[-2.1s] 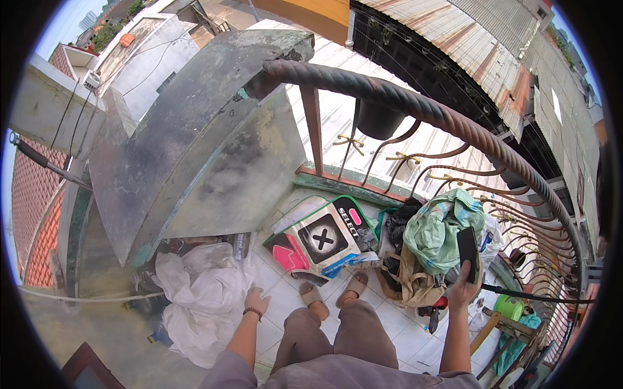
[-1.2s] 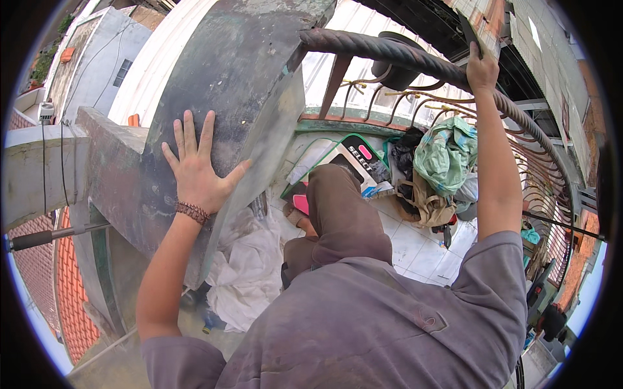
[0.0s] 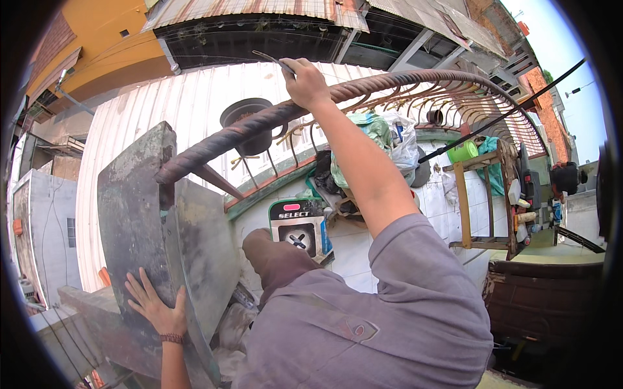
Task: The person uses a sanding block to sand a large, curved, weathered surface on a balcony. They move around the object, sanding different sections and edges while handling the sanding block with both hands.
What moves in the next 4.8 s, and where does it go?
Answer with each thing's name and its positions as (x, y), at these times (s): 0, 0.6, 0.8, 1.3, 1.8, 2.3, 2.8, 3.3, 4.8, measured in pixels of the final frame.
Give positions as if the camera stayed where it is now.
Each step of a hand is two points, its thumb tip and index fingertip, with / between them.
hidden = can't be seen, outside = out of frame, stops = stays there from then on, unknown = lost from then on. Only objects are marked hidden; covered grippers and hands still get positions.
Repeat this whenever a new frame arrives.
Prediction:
black sanding block: (276, 62) (281, 64) (281, 74) (291, 79) (295, 76) (283, 71) (290, 68) (284, 70) (144, 122)
left hand: (180, 290)/(139, 270) (171, 294)/(137, 279) (132, 308)/(118, 311) (143, 307)/(126, 318) (142, 305)/(129, 315) (141, 301)/(127, 311) (138, 294)/(124, 309) (137, 291)/(123, 304) (186, 381)/(180, 367)
right hand: (284, 69)/(283, 61) (286, 69)/(285, 61) (290, 76)/(289, 69) (300, 80)/(298, 75) (304, 80)/(304, 76) (292, 74)/(295, 68) (297, 70)/(300, 65) (290, 72)/(293, 68) (153, 121)/(160, 119)

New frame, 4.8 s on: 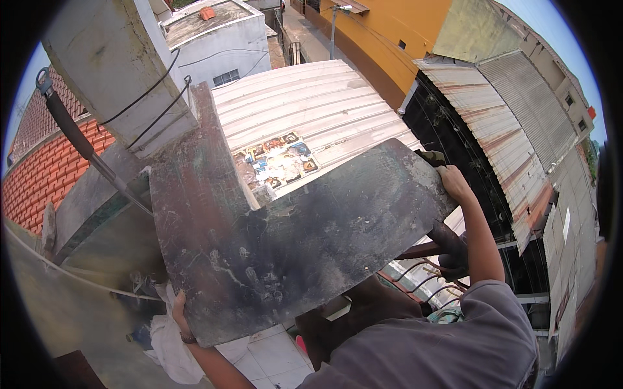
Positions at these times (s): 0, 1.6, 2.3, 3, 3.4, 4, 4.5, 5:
black sanding block: (431, 159) hidden (395, 220) hidden hidden hidden (381, 215) (393, 190)
right hand: (440, 170)/(438, 173) (532, 213)/(549, 189) (395, 226)/(396, 214) (367, 204)/(357, 192) (365, 209)/(355, 200) (378, 205)/(367, 195) (386, 202)/(374, 192) (396, 192)/(382, 183)

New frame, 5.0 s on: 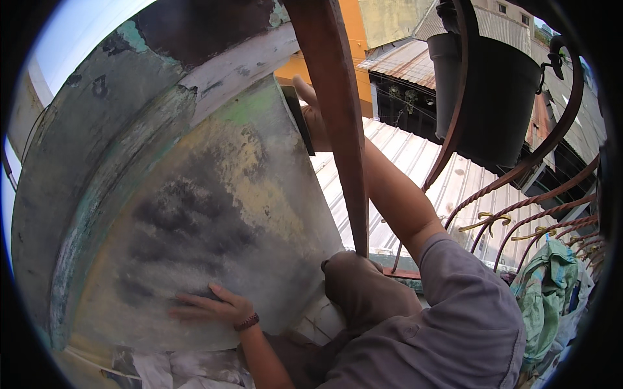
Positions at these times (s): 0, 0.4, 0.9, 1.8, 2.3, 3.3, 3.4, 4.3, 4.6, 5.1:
black sanding block: (297, 119) (319, 178) (312, 161) (299, 130) (307, 122) hidden hidden hidden (330, 163) (332, 158)
right hand: (297, 114)/(278, 120) (291, 147)/(275, 154) (284, 128)/(267, 137) (293, 129)/(273, 143) (298, 120)/(275, 138) (301, 164)/(284, 181) (306, 195)/(295, 207) (311, 203)/(307, 199) (328, 142)/(299, 164) (328, 148)/(305, 161)

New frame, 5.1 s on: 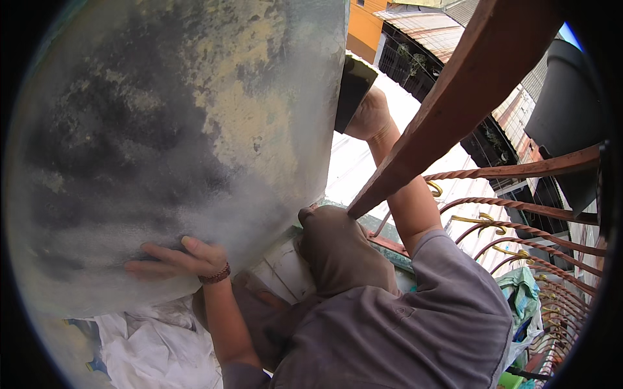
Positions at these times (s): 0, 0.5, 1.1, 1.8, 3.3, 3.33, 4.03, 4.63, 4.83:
black sanding block: (353, 92) (334, 139) hidden hidden hidden hidden (345, 73) hidden hidden
left hand: (185, 239)/(137, 240) (185, 242)/(137, 244) (185, 239)/(140, 244) (378, 194)/(340, 130) (416, 170)/(386, 147) (417, 170)/(388, 147) (405, 164)/(387, 151) (395, 165)/(371, 154) (395, 161)/(371, 150)
right hand: (350, 78)/(316, 86) (330, 100)/(304, 114) (310, 143)/(301, 149) (298, 150)/(288, 157) (293, 126)/(280, 136) (295, 124)/(281, 133) (313, 77)/(296, 73) (295, 139)/(283, 142) (295, 157)/(284, 161)

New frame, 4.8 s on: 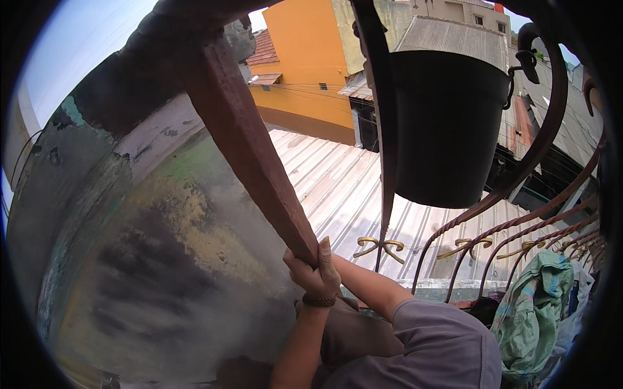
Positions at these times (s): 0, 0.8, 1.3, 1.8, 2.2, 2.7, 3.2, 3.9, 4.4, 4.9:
left hand: (324, 243)/(305, 241) (287, 252)/(283, 242) (295, 253)/(284, 241) (298, 251)/(280, 233) (288, 253)/(292, 237) (281, 256)/(275, 232) (280, 259)/(270, 235) stops
right hand: (279, 260)/(273, 265) (283, 255)/(276, 263) (283, 251)/(277, 259) (280, 251)/(274, 255) (284, 251)/(278, 257) (286, 260)/(281, 258) (274, 255)/(267, 252) (282, 254)/(272, 253) (275, 259)/(267, 260) (263, 246)/(255, 251)

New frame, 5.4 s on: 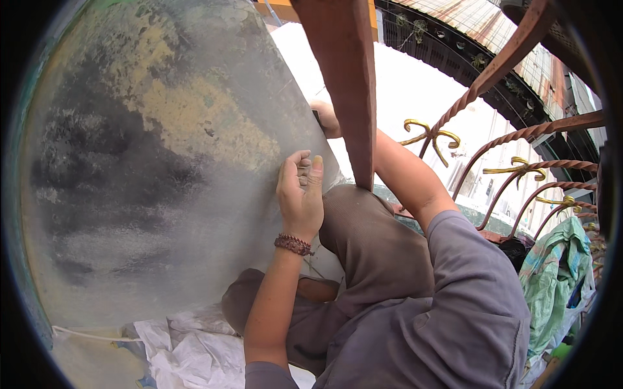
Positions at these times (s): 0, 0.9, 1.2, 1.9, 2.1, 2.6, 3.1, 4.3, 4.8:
black sanding block: (317, 119) hidden hidden (334, 115) (344, 159) (347, 166) (350, 173) hidden (347, 111)
left hand: (320, 163)/(311, 157) (323, 185)/(313, 163) (308, 189)/(285, 162) (283, 193)/(256, 166) (271, 195)/(238, 167) (183, 227)/(139, 215) (190, 219)/(139, 209) (203, 221)/(149, 212) (287, 238)/(302, 218)
right hand: (290, 115)/(277, 120) (300, 133)/(285, 136) (306, 156)/(296, 154) (305, 118)/(292, 125) (317, 135)/(311, 144) (309, 146)/(305, 156) (318, 161)/(316, 166) (310, 139)/(307, 144) (321, 104)/(306, 118)

